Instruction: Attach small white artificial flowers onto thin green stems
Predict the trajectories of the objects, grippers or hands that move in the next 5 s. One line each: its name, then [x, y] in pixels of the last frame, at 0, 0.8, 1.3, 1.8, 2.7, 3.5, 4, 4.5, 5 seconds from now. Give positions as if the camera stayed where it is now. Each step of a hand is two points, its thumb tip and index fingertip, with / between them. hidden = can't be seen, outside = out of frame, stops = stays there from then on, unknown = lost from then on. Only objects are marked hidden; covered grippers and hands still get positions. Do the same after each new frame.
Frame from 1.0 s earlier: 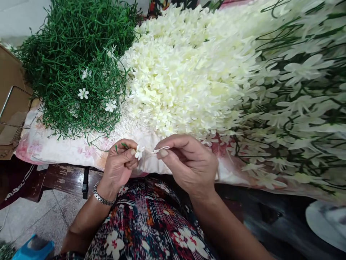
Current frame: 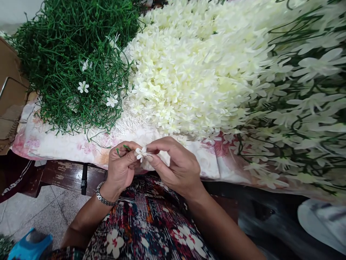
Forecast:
thin green stem: [125, 147] [128, 149] [133, 154] [138, 163] [138, 163] [140, 163] [134, 162] [141, 165] [144, 164]
small white flower: [141, 153] [145, 154] [151, 150] [147, 154] [145, 154] [144, 155] [147, 157] stops
left hand: [141, 152]/[137, 151] [145, 152]/[143, 152] [139, 153]/[145, 152] [140, 162]/[150, 158] [138, 159]/[143, 167] [137, 163]/[138, 170] [138, 160]/[144, 165] [141, 161]/[148, 165] [139, 164]/[142, 170]
right hand: [150, 158]/[148, 150] [150, 158]/[146, 152] [157, 155]/[156, 155] [155, 159]/[150, 158] [151, 159]/[147, 158] [151, 157]/[146, 158] [152, 168]/[151, 153] [156, 160]/[152, 160] [154, 159]/[150, 161]

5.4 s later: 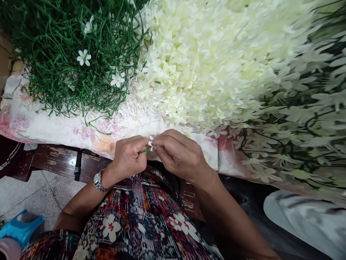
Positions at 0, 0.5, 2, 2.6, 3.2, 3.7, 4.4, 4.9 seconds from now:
thin green stem: [144, 150] [135, 150] [141, 151] [146, 146] [147, 146] [141, 146] [122, 140] [114, 134]
small white flower: [151, 143] [153, 148] [151, 143] [159, 143] [156, 150] [142, 170] [134, 163] [126, 153]
small white flower: hidden hidden hidden hidden hidden hidden [138, 139] [125, 129]
left hand: [142, 149]/[144, 156] [149, 150]/[147, 162] [144, 145]/[151, 146] [141, 146]/[154, 137] [141, 147]/[150, 147] [151, 148]/[154, 148] [134, 138]/[134, 142] [122, 134]/[121, 137]
right hand: [159, 148]/[154, 148] [168, 155]/[160, 151] [158, 143]/[156, 146] [169, 153]/[165, 142] [163, 154]/[163, 149] [198, 134]/[194, 134] [148, 130]/[145, 126] [152, 116]/[151, 121]

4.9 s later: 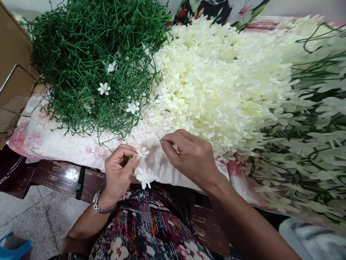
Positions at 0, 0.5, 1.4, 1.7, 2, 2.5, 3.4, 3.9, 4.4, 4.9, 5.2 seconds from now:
thin green stem: [131, 157] [131, 155] [145, 159] [147, 160] [148, 161] [147, 161] [150, 167] [151, 171] [154, 166] [144, 160] [146, 163]
small white flower: [144, 178] [142, 176] [154, 186] [154, 187] [155, 188] [154, 188] [158, 194] [156, 201] [156, 196] [140, 186] [147, 192]
small white flower: [143, 152] [142, 152] [151, 159] [153, 160] [152, 162] [152, 160] [154, 162] [156, 165] [158, 169] [152, 169] [155, 169]
thin white stamen: hidden hidden [162, 188] [162, 188] [163, 191] [161, 189] [166, 197] [163, 207] hidden hidden hidden
thin white stamen: hidden hidden [172, 163] [161, 165] [159, 164] [159, 162] hidden hidden hidden [160, 169] [161, 169]
left hand: [139, 157]/[138, 160] [139, 156]/[137, 158] [147, 161]/[150, 164] [150, 162]/[152, 166] [151, 164]/[154, 168] [152, 164]/[154, 168] [151, 167]/[156, 169] [150, 171]/[158, 167] [156, 167]/[160, 168] [151, 165]/[149, 165] [153, 168]/[150, 168]
right hand: [167, 141]/[165, 144] [173, 148]/[171, 155] [182, 165]/[178, 167] [172, 167]/[168, 170] [171, 167]/[166, 170] [170, 166]/[167, 170] [162, 166]/[159, 166] [165, 167]/[161, 168] [163, 170]/[160, 170] [161, 183]/[159, 160] [156, 175]/[154, 163]

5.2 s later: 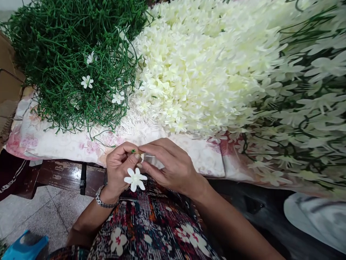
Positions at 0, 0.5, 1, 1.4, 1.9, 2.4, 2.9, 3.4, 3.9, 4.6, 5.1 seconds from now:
thin green stem: [134, 152] [133, 154] [143, 157] [144, 158] [143, 157] [143, 157] [140, 158] [144, 171] [137, 160] [144, 156] [145, 156]
small white flower: [135, 179] [137, 178] [150, 180] [145, 180] [146, 177] [149, 173] [147, 171] [149, 170] [140, 179] [150, 175] [152, 172]
small white flower: [142, 157] [145, 154] [149, 157] [149, 157] [148, 157] [147, 156] [144, 155] [145, 154] [142, 158] [148, 157] [147, 156]
thin white stamen: hidden hidden [156, 180] [152, 182] [152, 178] [154, 174] [153, 170] [155, 168] [147, 181] [155, 175] [158, 170]
left hand: [140, 155]/[138, 156] [136, 155]/[143, 156] [139, 162]/[149, 155] [142, 160]/[149, 161] [143, 159]/[145, 166] [142, 157]/[143, 168] [140, 156]/[142, 166] [142, 156]/[142, 167] [140, 157]/[141, 168] [143, 157]/[146, 164] [142, 156]/[147, 161]
right hand: [144, 163]/[140, 150] [151, 158]/[147, 157] [156, 161]/[151, 158] [155, 159]/[152, 161] [153, 158]/[150, 160] [150, 157]/[148, 161] [147, 156]/[146, 159] [147, 156]/[146, 157] [144, 166]/[143, 153] [154, 158]/[150, 159] [152, 157]/[148, 159]

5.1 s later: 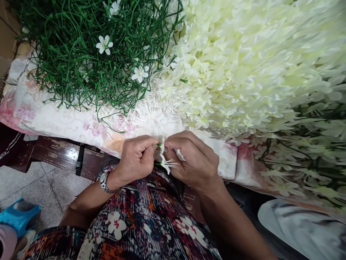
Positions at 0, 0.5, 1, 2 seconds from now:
left hand: [155, 146]/[160, 152] [153, 147]/[157, 157] [156, 144]/[156, 155] [152, 151]/[167, 145]
right hand: [166, 148]/[164, 149] [167, 147]/[165, 149] [169, 149]/[165, 146] [176, 151]/[173, 153]

